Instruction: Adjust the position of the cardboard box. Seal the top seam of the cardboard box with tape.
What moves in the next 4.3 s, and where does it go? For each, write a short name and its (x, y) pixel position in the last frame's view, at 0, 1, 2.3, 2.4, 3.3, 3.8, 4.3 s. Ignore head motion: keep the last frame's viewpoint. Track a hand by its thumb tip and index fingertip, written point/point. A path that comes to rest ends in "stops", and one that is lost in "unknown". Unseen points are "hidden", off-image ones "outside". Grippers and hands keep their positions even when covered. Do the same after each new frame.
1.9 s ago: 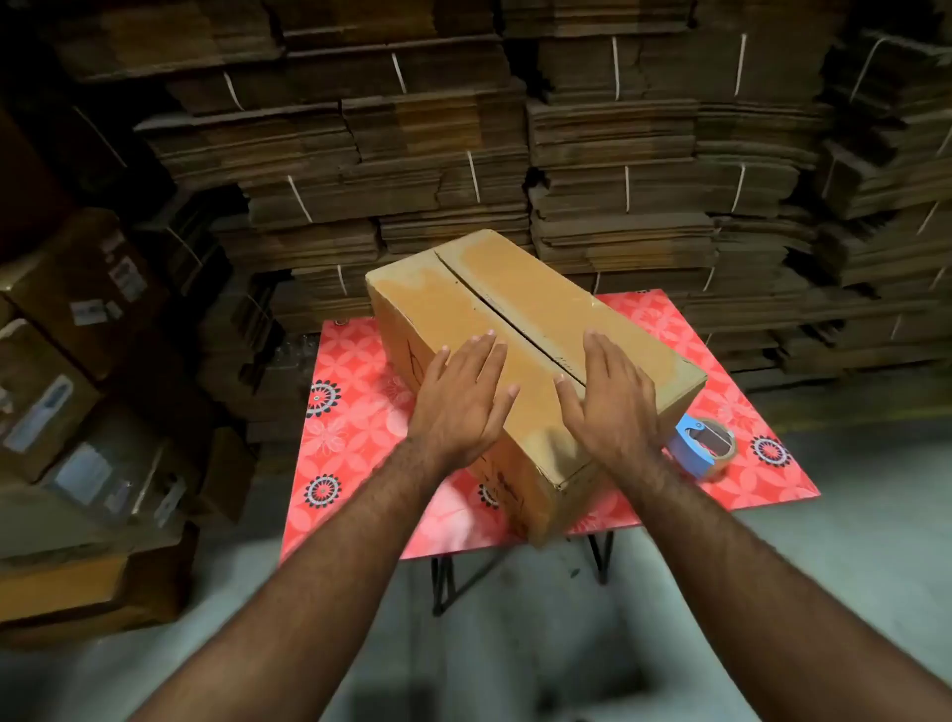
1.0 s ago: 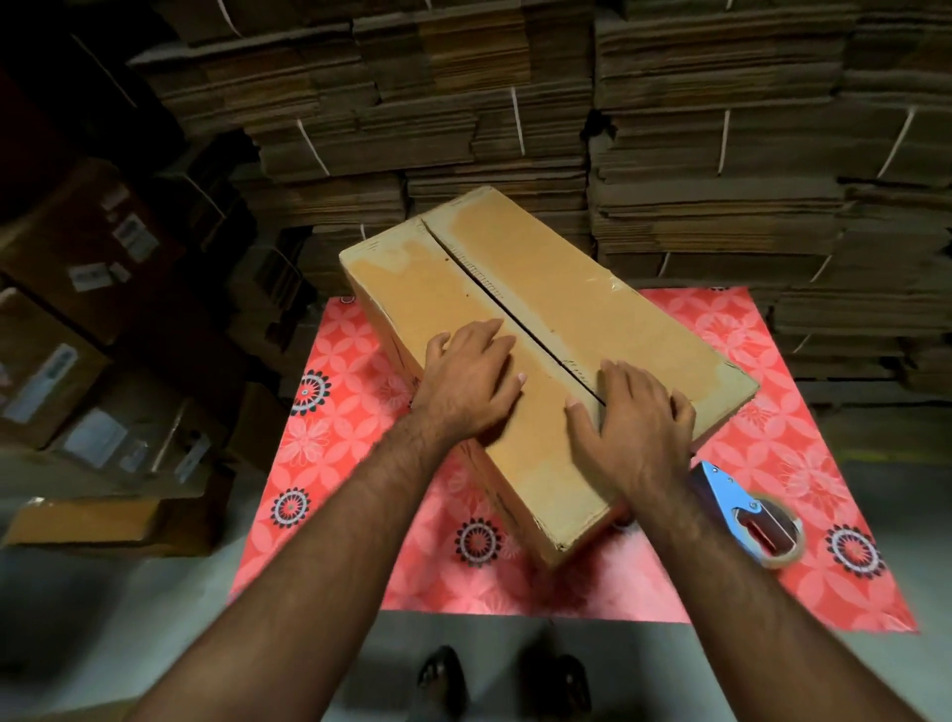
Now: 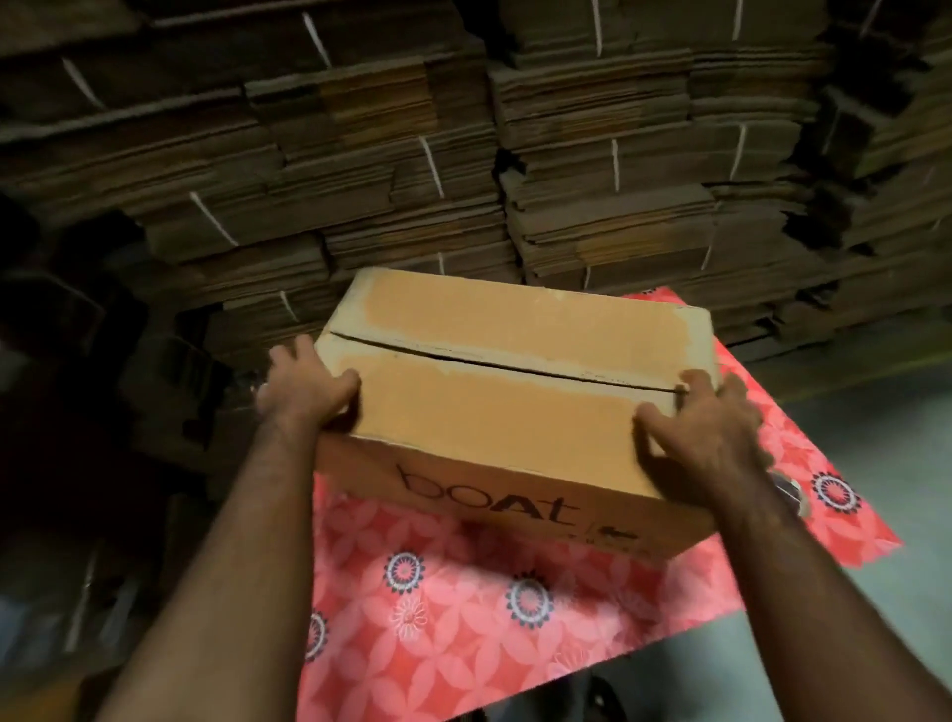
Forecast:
brown boAt cardboard box: (513, 409) (540, 432) (542, 433) (544, 430) (530, 438) stops
blue tape dispenser with tape roll: (785, 496) (785, 496) (785, 496) (785, 496) (785, 496) (761, 476) (879, 297)
left hand: (356, 375)/(303, 352) (380, 491)/(306, 502) (381, 453)/(336, 425) (374, 452)/(330, 426) (754, 465)/(708, 424) (732, 453)/(720, 417) (712, 351)/(723, 370)
right hand: (639, 411)/(680, 381) (578, 439)/(588, 382) (665, 380)/(690, 340) (668, 375)/(692, 337) (813, 474)/(798, 471) (746, 491)/(760, 474) (841, 350)/(896, 274)

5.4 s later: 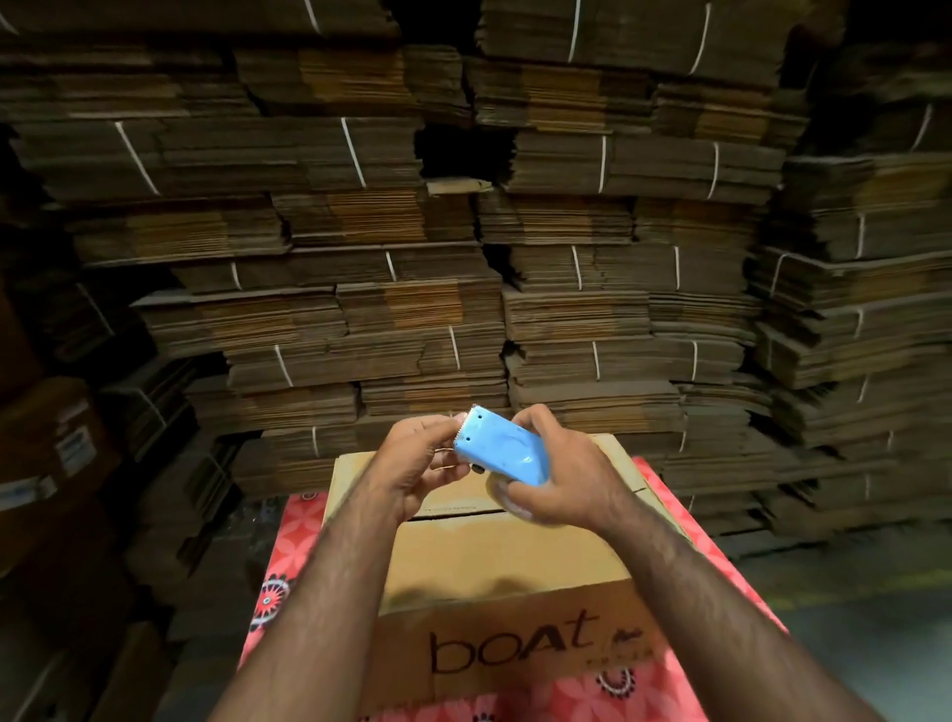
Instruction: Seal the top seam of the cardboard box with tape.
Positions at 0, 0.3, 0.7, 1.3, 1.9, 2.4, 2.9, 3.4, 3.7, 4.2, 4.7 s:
blue tape dispenser with tape roll: (506, 448) (513, 440) (506, 427) (479, 438) (409, 480) (402, 502) (402, 507) (400, 508) (401, 507) (400, 509) (473, 508)
left hand: (472, 418)/(478, 430) (471, 407)/(474, 422) (461, 409)/(458, 418) (373, 429)/(373, 442) (306, 488)/(301, 501) (308, 523)/(305, 533) (314, 531)/(270, 539) (321, 499)/(341, 525) (343, 523)/(340, 494) (366, 533)/(346, 494) (389, 532)/(354, 500)
right hand: (498, 487)/(516, 431) (501, 475)/(519, 421) (508, 450)/(505, 403) (489, 455)/(466, 409) (399, 488)/(388, 455) (384, 509)/(373, 477) (386, 514)/(377, 485) (386, 516)/(377, 483) (389, 516)/(364, 481) (383, 522)/(373, 483) (464, 515)/(447, 481)

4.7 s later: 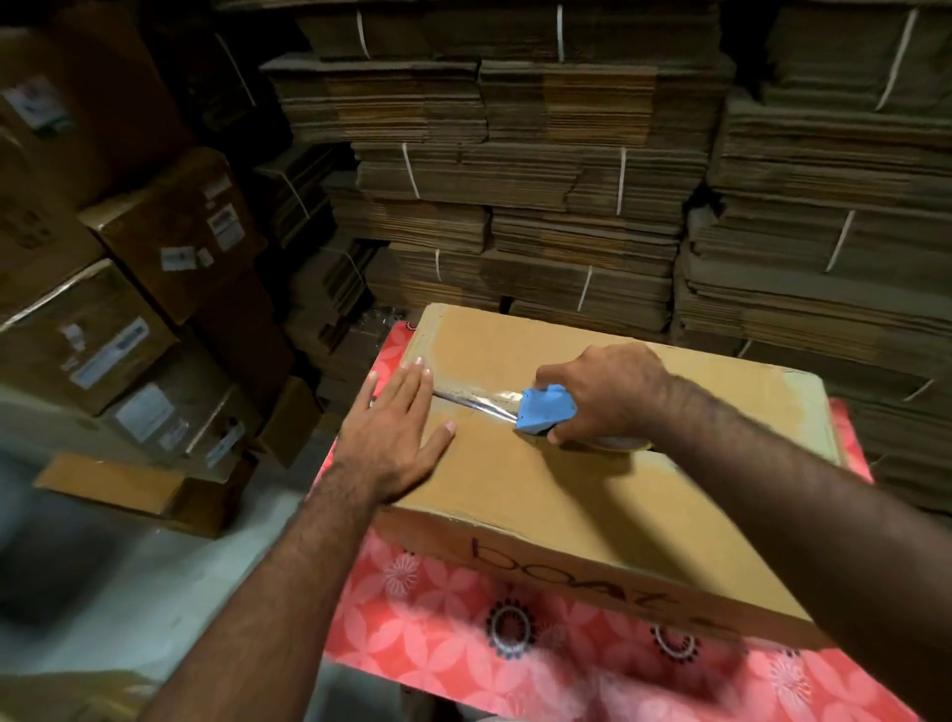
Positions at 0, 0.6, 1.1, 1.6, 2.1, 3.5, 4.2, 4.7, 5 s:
blue tape dispenser with tape roll: (567, 415) (566, 413) (574, 412) (777, 461) (759, 458) (723, 447) (874, 474) (924, 494) (887, 492)
left hand: (450, 420)/(425, 366) (520, 450)/(510, 394) (463, 391)/(426, 354) (461, 397)/(423, 358) (451, 390)/(413, 351) (447, 374)/(390, 347) (456, 382)/(388, 350) (455, 384)/(386, 350) (468, 385)/(407, 356)
right hand: (544, 433)/(539, 379) (549, 429)/(537, 377) (540, 415)/(545, 377) (741, 469)/(723, 417) (723, 467)/(712, 420) (683, 453)/(675, 404) (831, 480)/(807, 421) (905, 496)/(852, 437) (869, 496)/(830, 436)

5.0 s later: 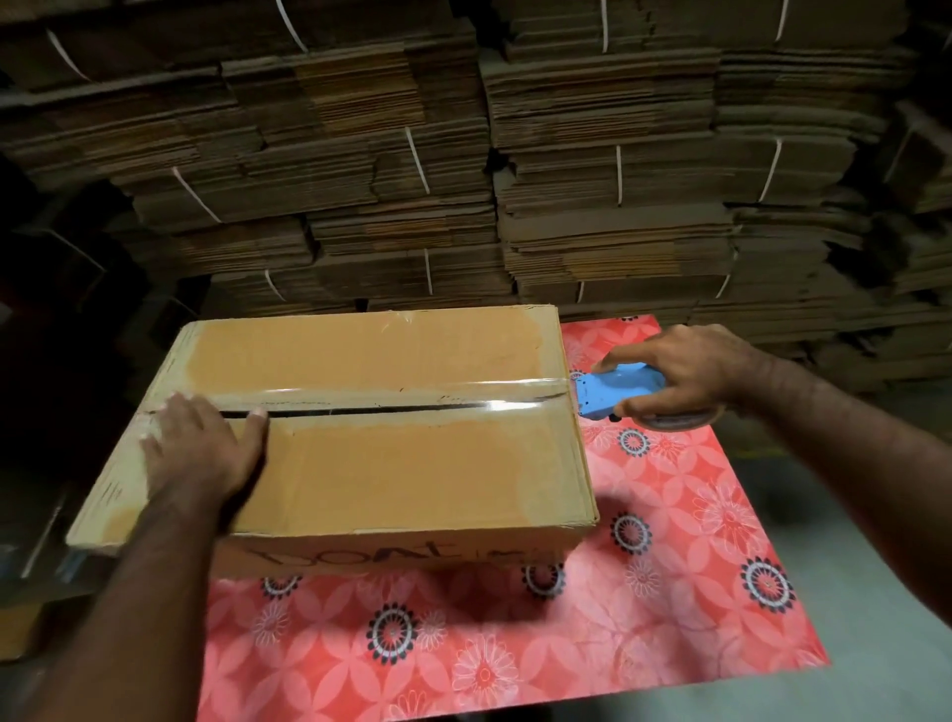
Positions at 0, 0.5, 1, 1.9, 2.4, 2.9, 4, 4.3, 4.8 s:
blue tape dispenser with tape roll: (637, 395) (637, 402) (657, 404) (667, 440) (649, 459) (631, 497) hidden hidden hidden
left hand: (259, 413)/(189, 402) (546, 444)/(493, 388) (591, 439)/(571, 378) (575, 426)/(570, 397) (583, 424)/(561, 412) (613, 434)/(580, 430) (478, 457)/(471, 401) (480, 451)/(474, 390) (413, 449)/(403, 394)
right hand: (616, 404)/(595, 359) (610, 409)/(594, 362) (622, 413)/(605, 367) (614, 417)/(609, 398) (605, 449)/(622, 429) (581, 502)/(582, 467) (548, 390)/(561, 399) (514, 392)/(565, 367) (502, 404)/(545, 363)

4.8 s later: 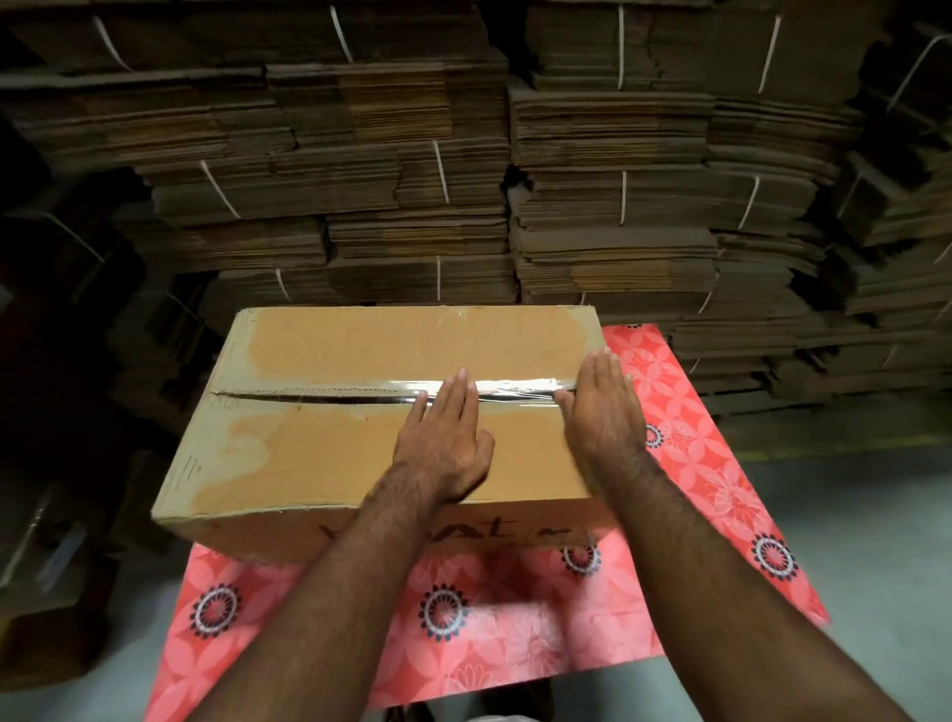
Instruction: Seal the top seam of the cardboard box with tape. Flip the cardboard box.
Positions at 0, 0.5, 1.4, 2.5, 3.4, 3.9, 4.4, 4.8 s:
left hand: (487, 427)/(470, 378) (455, 426)/(439, 381) (314, 421)/(298, 383) (143, 387)/(197, 387) (162, 378)/(192, 386) (220, 392)/(191, 384) (513, 416)/(493, 391) (515, 510)/(489, 434)
right hand: (562, 388)/(598, 352) (504, 395)/(520, 361) (364, 437)/(374, 386) (226, 450)/(229, 394) (202, 419)/(227, 369) (366, 384)/(388, 342) (544, 334)/(555, 309) (490, 333)/(502, 306)

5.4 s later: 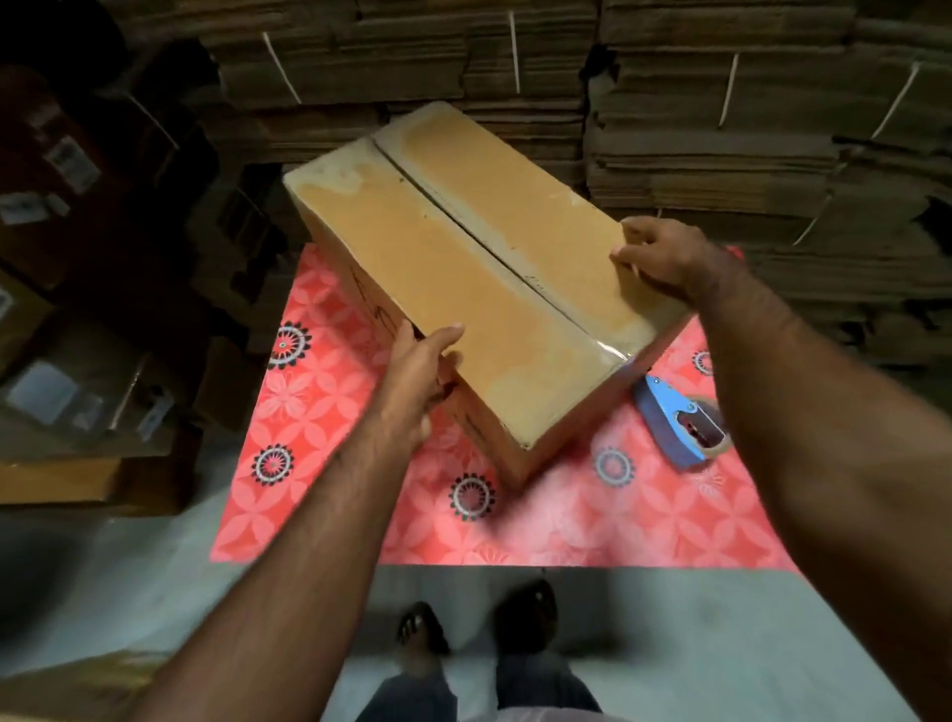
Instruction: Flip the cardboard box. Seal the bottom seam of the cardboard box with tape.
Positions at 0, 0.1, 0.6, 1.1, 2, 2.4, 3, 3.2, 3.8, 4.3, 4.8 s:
brown boAt cardboard box: (488, 283) (486, 280) (485, 304) (488, 311) (505, 326) stops
blue tape dispenser with tape roll: (684, 424) (684, 424) (684, 424) (684, 424) (684, 424) (627, 474) (678, 524) (673, 528) (495, 476) (507, 403) (595, 381)
left hand: (462, 328)/(422, 325) (444, 329)/(411, 304) (398, 310)/(402, 269) (389, 320)/(385, 293) (391, 369)/(363, 348) (585, 453)/(593, 421) (567, 478)/(596, 424) (570, 470)/(588, 431) (407, 443)/(436, 453) (420, 348)/(434, 369) (515, 350)/(504, 363)
right hand: (616, 251)/(623, 226) (617, 260)/(623, 234) (591, 365)/(601, 330) (598, 356)/(607, 323) (672, 418)/(647, 392) (604, 518)/(621, 449) (668, 578)/(660, 508) (659, 569)/(661, 499) (467, 524)/(489, 414) (479, 500)/(519, 361) (582, 450)/(611, 344)

